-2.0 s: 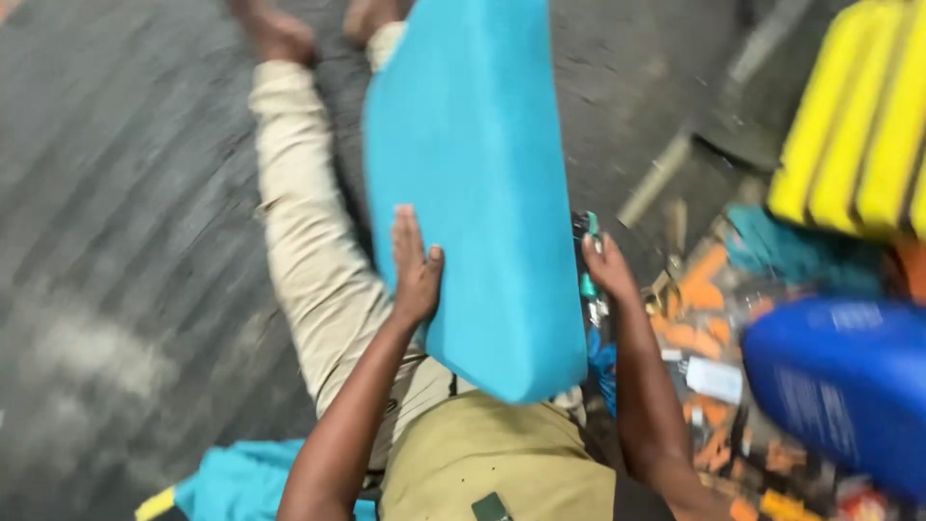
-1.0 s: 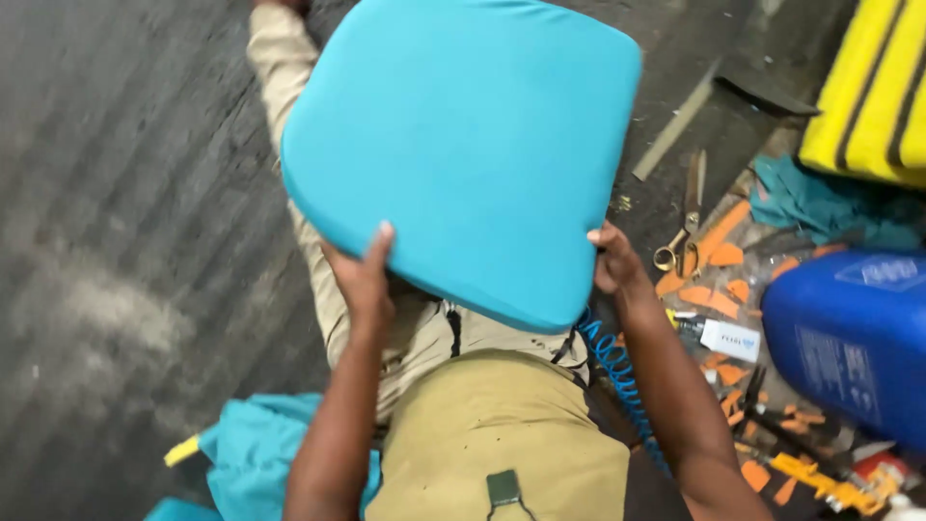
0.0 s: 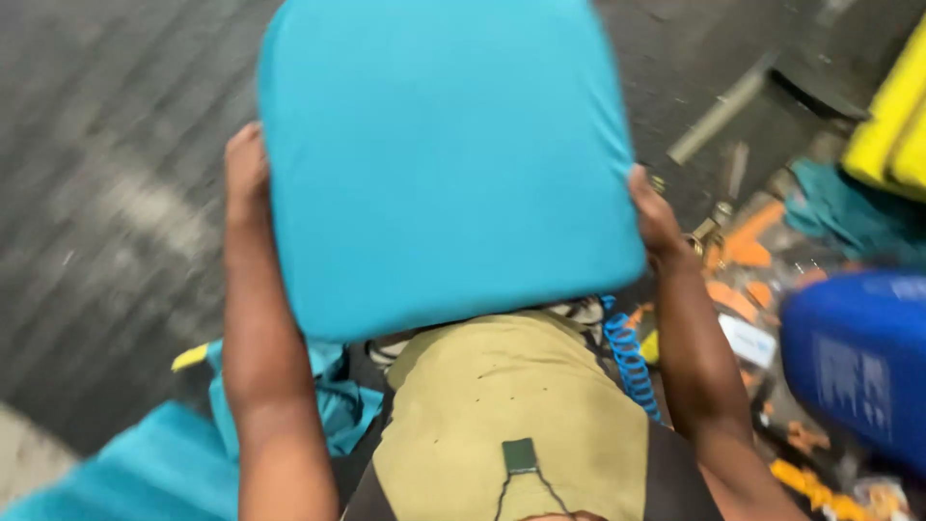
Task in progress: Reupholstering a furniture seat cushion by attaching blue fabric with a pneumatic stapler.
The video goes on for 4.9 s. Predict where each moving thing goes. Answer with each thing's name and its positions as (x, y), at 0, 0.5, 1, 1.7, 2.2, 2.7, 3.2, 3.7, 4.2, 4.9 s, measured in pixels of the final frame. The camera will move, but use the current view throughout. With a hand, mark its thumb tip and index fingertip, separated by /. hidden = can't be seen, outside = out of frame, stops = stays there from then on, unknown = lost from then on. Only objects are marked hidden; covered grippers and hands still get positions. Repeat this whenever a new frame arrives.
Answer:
blue fabric-covered seat cushion with plywood base: (449, 159) (447, 140) (435, 147) (442, 166) (496, 93) (332, 128) (362, 107) (433, 108) (417, 92) (385, 102)
left hand: (273, 121)/(282, 138) (220, 106)/(243, 124) (219, 84)/(236, 91) (215, 121)/(252, 143) unknown
right hand: (638, 171)/(603, 172) (586, 75)/(576, 63) (627, 96)/(615, 84) (593, 64)/(582, 51) (468, 122)/(456, 108) (479, 108)/(469, 87) (448, 106)/(451, 87) (500, 100)/(515, 88) (464, 100)/(457, 108) (470, 114)/(470, 138)

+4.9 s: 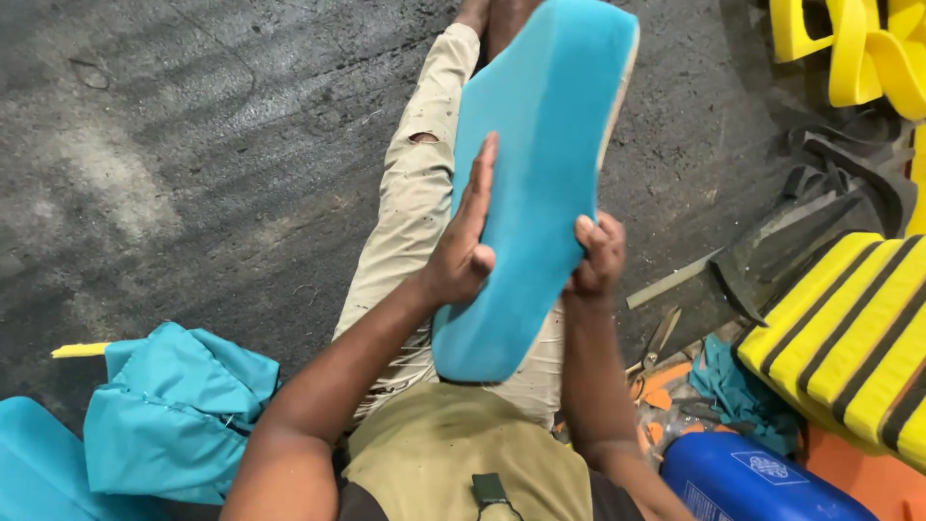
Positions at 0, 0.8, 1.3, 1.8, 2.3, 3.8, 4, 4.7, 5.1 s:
blue fabric-covered seat cushion with plywood base: (532, 188) (426, 168) (454, 175) (471, 179) (472, 161) (515, 169) (532, 149) (527, 156) (502, 153)
teal pneumatic stapler: hidden (593, 316) (574, 316) (593, 229) (517, 208) (566, 273) stops
left hand: (485, 258)/(482, 147) (394, 181)/(334, 117) (439, 181)/(373, 108) (464, 186)/(393, 108) (459, 192)/(400, 110) (585, 74)/(600, 71) (589, 68)/(598, 62) (603, 76)/(600, 68) (572, 61)/(571, 46)
right hand: (579, 221)/(566, 239) (415, 176)/(410, 195) (559, 328)/(571, 315) (571, 250)/(580, 227) (523, 242)/(522, 222) (605, 67)/(612, 83) (600, 72)/(614, 69) (603, 96)/(599, 107) (562, 88)/(561, 111)

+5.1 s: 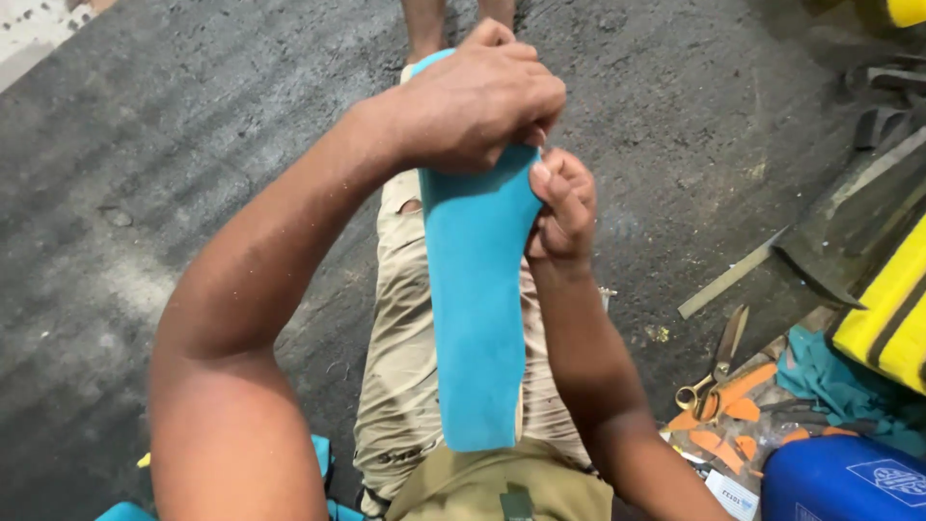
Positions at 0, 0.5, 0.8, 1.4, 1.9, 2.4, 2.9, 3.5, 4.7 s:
blue fabric-covered seat cushion with plywood base: (477, 253) (449, 250) (432, 242) (441, 225) (449, 238) (439, 244) (439, 244) (445, 241) (471, 242)
teal pneumatic stapler: (593, 312) (593, 312) (593, 312) (595, 295) (605, 212) (513, 183) (512, 223) (639, 260) (579, 360)
left hand: (536, 146)/(532, 130) (442, 191)/(370, 126) (408, 172)/(332, 120) (428, 171)/(337, 119) (438, 178)/(350, 121) (430, 182)/(346, 124) (430, 174)/(336, 117) (441, 170)/(342, 113) (518, 308)/(588, 346)
right hand: (535, 166)/(540, 188) (477, 168)/(479, 195) (433, 156)/(436, 186) (588, 288)/(585, 299) (580, 245)/(590, 205) (508, 223)/(502, 186) (508, 263)/(500, 228) (622, 273)/(640, 277) (596, 440)/(606, 402)

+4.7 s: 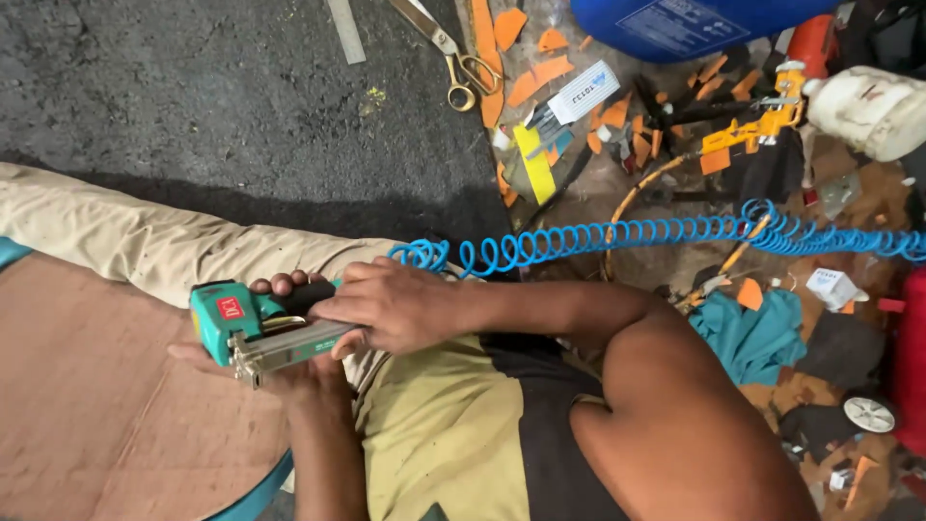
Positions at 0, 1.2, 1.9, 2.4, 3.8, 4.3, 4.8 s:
blue fabric-covered seat cushion with plywood base: (123, 398) (123, 398) (123, 398) (123, 398) (123, 398) (47, 441) outside
teal pneumatic stapler: (260, 326) (271, 322) (284, 289) (288, 266) (363, 70) (387, 122) (387, 122)
strip of metal staples: (547, 127) (533, 105) (190, 378) hidden hidden hidden hidden
left hand: (178, 366)/(261, 296) (165, 368)/(251, 301) (205, 338)/(247, 283) (187, 326)/(226, 274) (420, 204)/(367, 160) outside outside
right hand: (344, 353)/(317, 316) (536, 131)/(537, 114) (308, 297)/(283, 267) (340, 317)/(253, 246) (367, 118)/(351, 82) outside outside

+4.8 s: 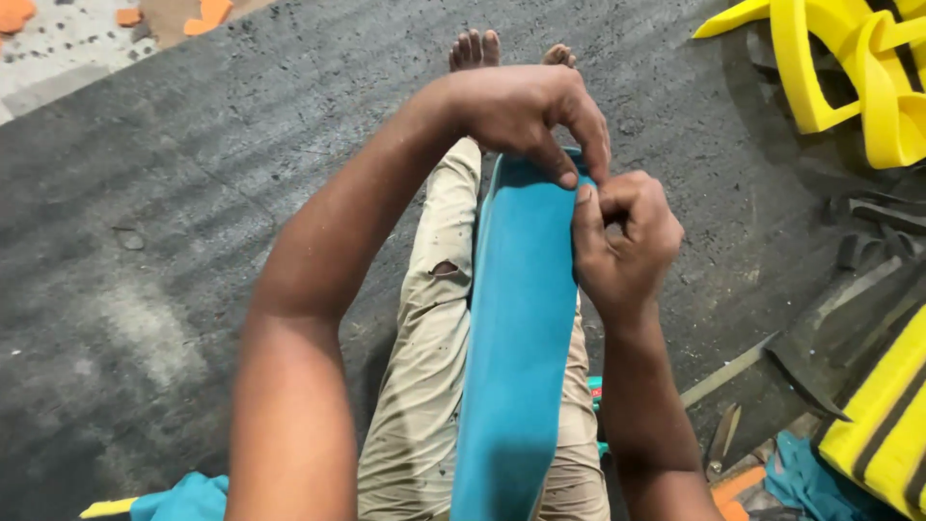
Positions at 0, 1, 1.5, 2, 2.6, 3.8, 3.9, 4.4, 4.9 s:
blue fabric-covered seat cushion with plywood base: (521, 333) (496, 324) (493, 334) (454, 290) (481, 280) (508, 272) (502, 274) (575, 313) (614, 323)
teal pneumatic stapler: (596, 394) (596, 394) (596, 394) (596, 394) (637, 348) (638, 342) (624, 356) (641, 454) (641, 454)
left hand: (568, 192)/(603, 180) (567, 160)/(568, 157) (512, 192)/(468, 131) (460, 159)/(443, 119) (494, 136)/(482, 109) (528, 180)/(474, 109) (473, 302)/(462, 218) (572, 469)/(544, 353) (660, 515)/(637, 399)
right hand: (582, 185)/(599, 206) (560, 172)/(565, 188) (538, 171)/(540, 204) (527, 245)/(530, 243) (633, 358)/(639, 357) (622, 359)/(650, 345) (602, 371)/(623, 345) (659, 398)/(623, 333) (682, 467)/(702, 449)

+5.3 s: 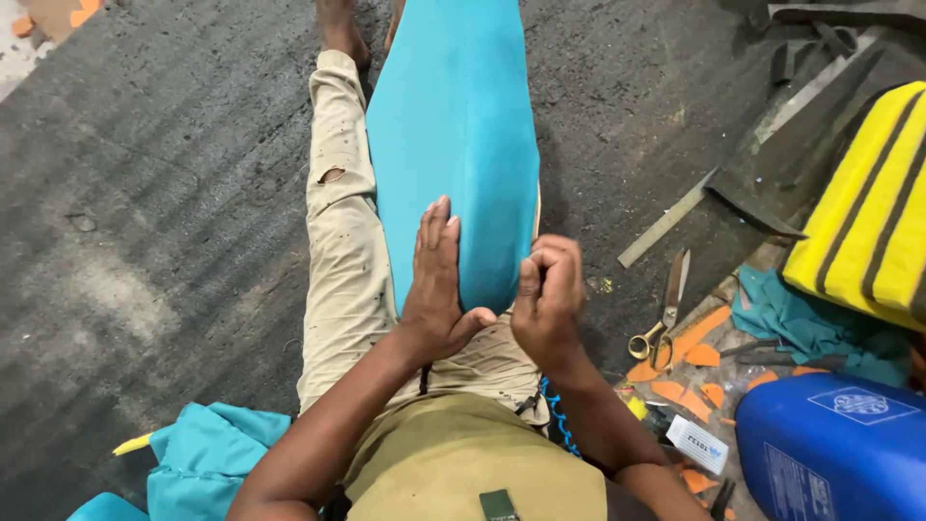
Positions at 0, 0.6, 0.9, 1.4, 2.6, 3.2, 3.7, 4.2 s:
blue fabric-covered seat cushion with plywood base: (456, 152) (458, 147) (462, 146) (397, 138) (305, 170) (273, 180) (341, 194) (329, 185)
teal pneumatic stapler: (530, 295) (530, 295) (530, 295) (530, 295) (530, 295) (530, 295) (580, 257) (517, 208)
left hand: (499, 317)/(450, 218) (511, 319)/(456, 220) (510, 315)/(455, 215) (429, 254)/(442, 246) (272, 227)/(238, 155) (267, 274)/(177, 230) (342, 257)/(245, 212) (352, 251)/(248, 207)
right hand: (523, 257)/(532, 256) (521, 242)/(526, 230) (524, 232)/(529, 245) (454, 262)/(467, 275) (374, 238)/(394, 268) (291, 268)/(304, 292) (584, 259)/(586, 272) (504, 241)/(508, 219)

